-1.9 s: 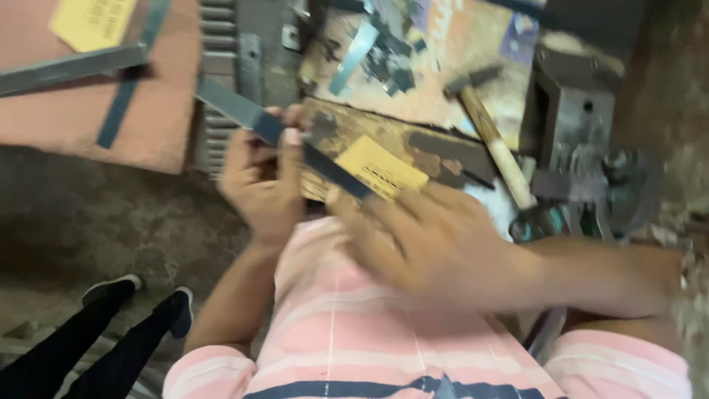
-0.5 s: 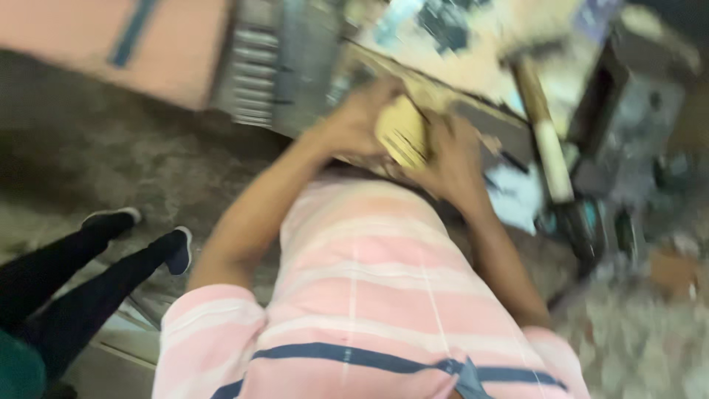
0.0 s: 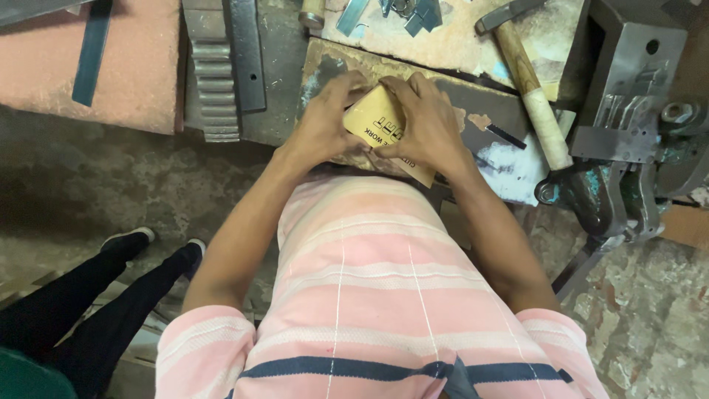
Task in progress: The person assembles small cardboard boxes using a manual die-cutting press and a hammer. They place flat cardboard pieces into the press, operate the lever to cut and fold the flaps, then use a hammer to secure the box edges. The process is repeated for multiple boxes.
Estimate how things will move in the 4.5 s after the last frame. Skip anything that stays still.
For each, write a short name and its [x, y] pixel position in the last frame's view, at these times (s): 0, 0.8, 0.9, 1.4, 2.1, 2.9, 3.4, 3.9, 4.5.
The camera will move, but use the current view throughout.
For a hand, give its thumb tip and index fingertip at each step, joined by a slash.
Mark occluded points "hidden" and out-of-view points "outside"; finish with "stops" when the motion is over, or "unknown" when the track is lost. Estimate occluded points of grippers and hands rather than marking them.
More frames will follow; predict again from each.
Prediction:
blue steel strip: [390, 95] [399, 91] [400, 94] [641, 51] [611, 122] [672, 16] [486, 162] [413, 95] [418, 100]
yellow printed card template: [382, 127] [391, 132] [396, 135] [392, 151] [392, 151] [392, 151] [392, 151] [400, 125] [400, 127]
steel press lever: [576, 266] [576, 266] [576, 266] [576, 266] [517, 342] [523, 295] [597, 270] stops
left hand: [367, 143]/[359, 73] [365, 141]/[351, 108] [370, 142]/[350, 103] [628, 133]/[640, 96] [601, 111]/[629, 107] [649, 97]/[693, 85] [499, 122]/[490, 124] [383, 147]/[363, 54] [390, 151]/[383, 73]
right hand: [379, 155]/[386, 77] [385, 130]/[392, 76] [391, 104]/[391, 78] [559, 180]/[609, 170] [510, 377]/outside [506, 325]/[519, 336] [495, 162]/[498, 146] [416, 144]/[426, 99] [404, 162]/[427, 107]

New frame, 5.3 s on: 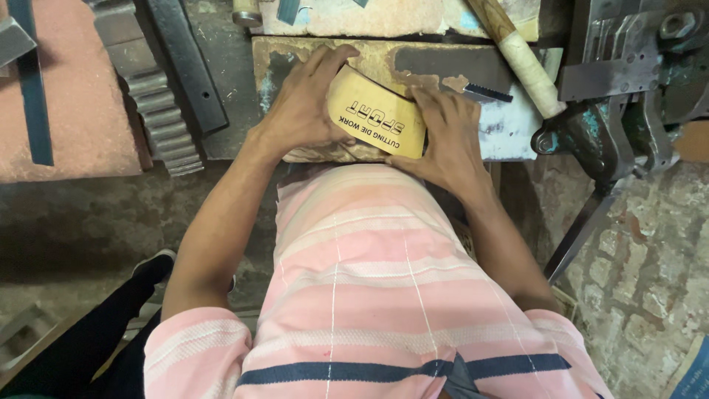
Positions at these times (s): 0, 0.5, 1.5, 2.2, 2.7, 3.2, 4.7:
blue steel strip: [390, 90] [344, 62] [320, 88] [342, 103] [348, 112] [354, 109] [379, 71]
yellow printed card template: [377, 114] [311, 78] [306, 110] [296, 116] [293, 126] [302, 127] [365, 96]
wooden-handled hammer: [507, 39] [507, 39] [507, 39] outside [294, 2] outside [523, 24]
left hand: [354, 136]/[353, 50] [321, 82]/[267, 23] [307, 86]/[236, 52] [310, 83]/[232, 49] [311, 85]/[228, 52] [290, 90]/[261, 49] [349, 120]/[329, 15]
right hand: [392, 165]/[416, 92] [356, 107]/[355, 64] [349, 103]/[344, 91] outside [323, 32]/outside [477, 13]/outside [396, 150]/[411, 76]

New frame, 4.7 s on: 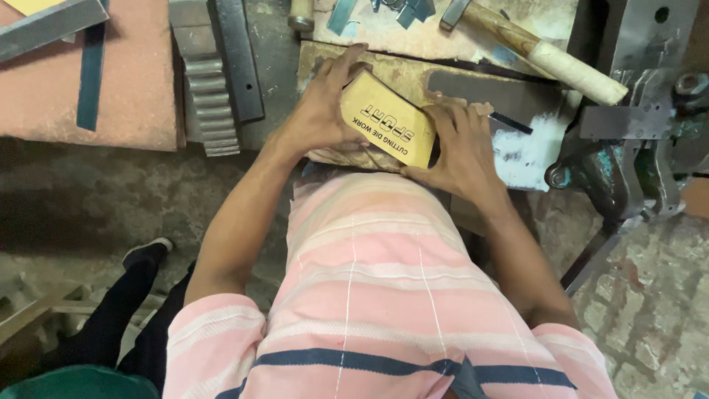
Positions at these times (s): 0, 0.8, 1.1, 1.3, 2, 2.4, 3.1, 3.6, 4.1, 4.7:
blue steel strip: [401, 98] [420, 109] [427, 106] [459, 97] [564, 50] [634, 97] [539, 39] [632, 85] [605, 83] [594, 24]
yellow printed card template: [387, 120] [404, 127] [408, 146] stops
steel press lever: [590, 257] [590, 257] [590, 257] [590, 257] [494, 284] [521, 330] [512, 316] [533, 325] [498, 296] [557, 250]
left hand: [367, 139]/[361, 42] [374, 140]/[397, 88] [379, 141]/[406, 88] [417, 92]/[428, 85] [553, 68]/[562, 56] [608, 84]/[617, 83] [487, 56]/[497, 42] [582, 76]/[595, 73] [569, 87]/[592, 86] [473, 54]/[501, 37]
right hand: [408, 171]/[430, 105] [415, 158]/[433, 105] [438, 112]/[444, 105] [490, 121]/[501, 109] [485, 309]/[491, 317] [527, 370]/[539, 391] [508, 353]/[517, 371] [531, 378]/[545, 392] [484, 321]/[489, 335] [541, 238]/[551, 239]

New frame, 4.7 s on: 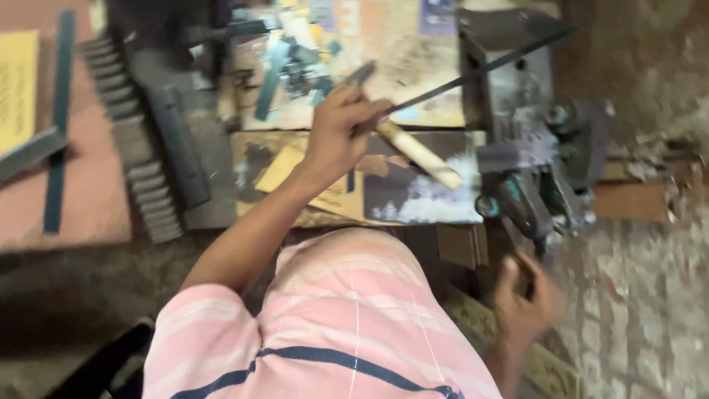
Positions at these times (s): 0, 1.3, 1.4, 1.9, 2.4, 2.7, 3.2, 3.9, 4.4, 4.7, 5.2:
blue steel strip: [460, 81] [320, 149] [326, 152] [333, 154] [343, 158] [372, 139] [507, 107] [509, 102] [409, 132] [350, 150] [331, 153]
yellow printed card template: [321, 186] [305, 170] [310, 173] [315, 172] [329, 180] [341, 184] [341, 184] [341, 184] [341, 184] [341, 184] [297, 167]
steel press lever: [547, 255] [547, 255] [547, 255] [547, 255] [547, 255] [547, 255] [498, 314] [502, 336] [501, 314] [504, 261] [504, 261]
left hand: [378, 119]/[392, 104] [296, 185]/[276, 121] [298, 196]/[279, 122] [298, 192]/[301, 140] [317, 198]/[329, 154] [346, 158]/[360, 139] [487, 112]/[494, 100] [482, 110]/[495, 108] [437, 106]/[457, 100] [303, 136]/[324, 130] [288, 199]/[279, 129]
right hand: [502, 261]/[513, 261] [340, 181]/[346, 148] [347, 169]/[348, 151] [341, 210]/[347, 154] [350, 177]/[353, 157] [393, 162]/[399, 154] [485, 336]/[497, 351] [502, 365]/[511, 385] [489, 345]/[504, 360] [488, 237]/[497, 236] [384, 146]/[389, 136]

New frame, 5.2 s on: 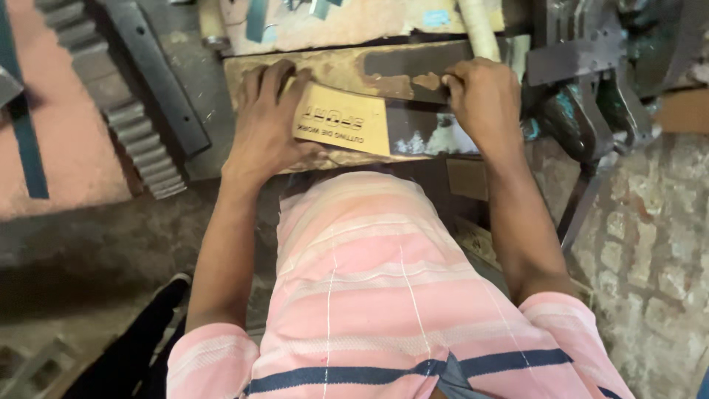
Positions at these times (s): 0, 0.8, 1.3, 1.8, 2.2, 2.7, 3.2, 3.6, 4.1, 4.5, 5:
blue steel strip: [371, 95] [349, 101] [380, 101] [384, 87] [394, 95] [394, 98] [395, 101] [396, 105] [361, 92] [370, 92] [387, 100]
yellow printed card template: [341, 120] [342, 128] [365, 128] [365, 113] [362, 116] [360, 117] [358, 121] [360, 125] [348, 117] [354, 118] [355, 118]
thin black scriber: [476, 111] [476, 111] [454, 74] [429, 103] [410, 126] [398, 116] [397, 119] [422, 77] [430, 86] [436, 93] [443, 102]
left hand: [321, 155]/[307, 66] [334, 154]/[330, 90] [344, 150]/[365, 94] [357, 144]/[367, 80] [350, 148]/[382, 86] [353, 151]/[381, 87] [351, 152]/[381, 89] [349, 157]/[377, 86] [325, 145]/[309, 49] [321, 137]/[328, 76] [319, 138]/[328, 71]
right hand: [436, 81]/[442, 68] [367, 164]/[365, 101] [446, 79]/[453, 68] [430, 97]/[437, 90] [408, 131]/[413, 128] [398, 118]/[398, 124] [395, 118]/[395, 121] [424, 88]/[427, 74] [382, 163]/[390, 94] [383, 164]/[392, 96] [432, 124]/[432, 109]

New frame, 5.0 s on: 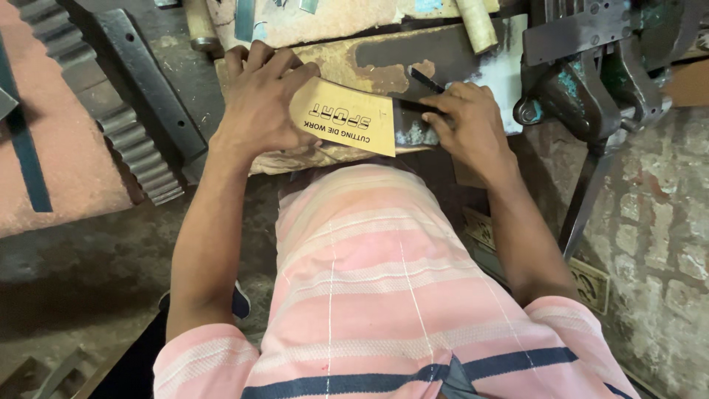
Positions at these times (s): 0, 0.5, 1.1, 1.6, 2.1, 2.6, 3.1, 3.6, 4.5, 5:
blue steel strip: [377, 95] [409, 56] outside outside outside outside outside outside [303, 47] [315, 76]
yellow printed card template: [346, 115] [344, 128] [344, 128] [344, 128] [344, 128] [344, 128] [344, 128] [344, 128] [331, 105] [330, 108]
steel press lever: [583, 205] [583, 205] [581, 237] [558, 269] [579, 279] [560, 275] [528, 255] [526, 238] [556, 198] [556, 198]
left hand: [310, 138]/[313, 69] [393, 119]/[379, 96] outside outside outside outside outside outside [327, 136]/[307, 99] [314, 139]/[278, 54]
right hand: [426, 117]/[424, 101] [428, 126]/[428, 118] [546, 211]/[566, 210] [560, 310]/[591, 325] [588, 326]/[606, 325] [569, 323]/[590, 320] [527, 285]/[540, 302] [516, 270]/[521, 287] [367, 74]/[355, 60] [362, 152]/[363, 72]

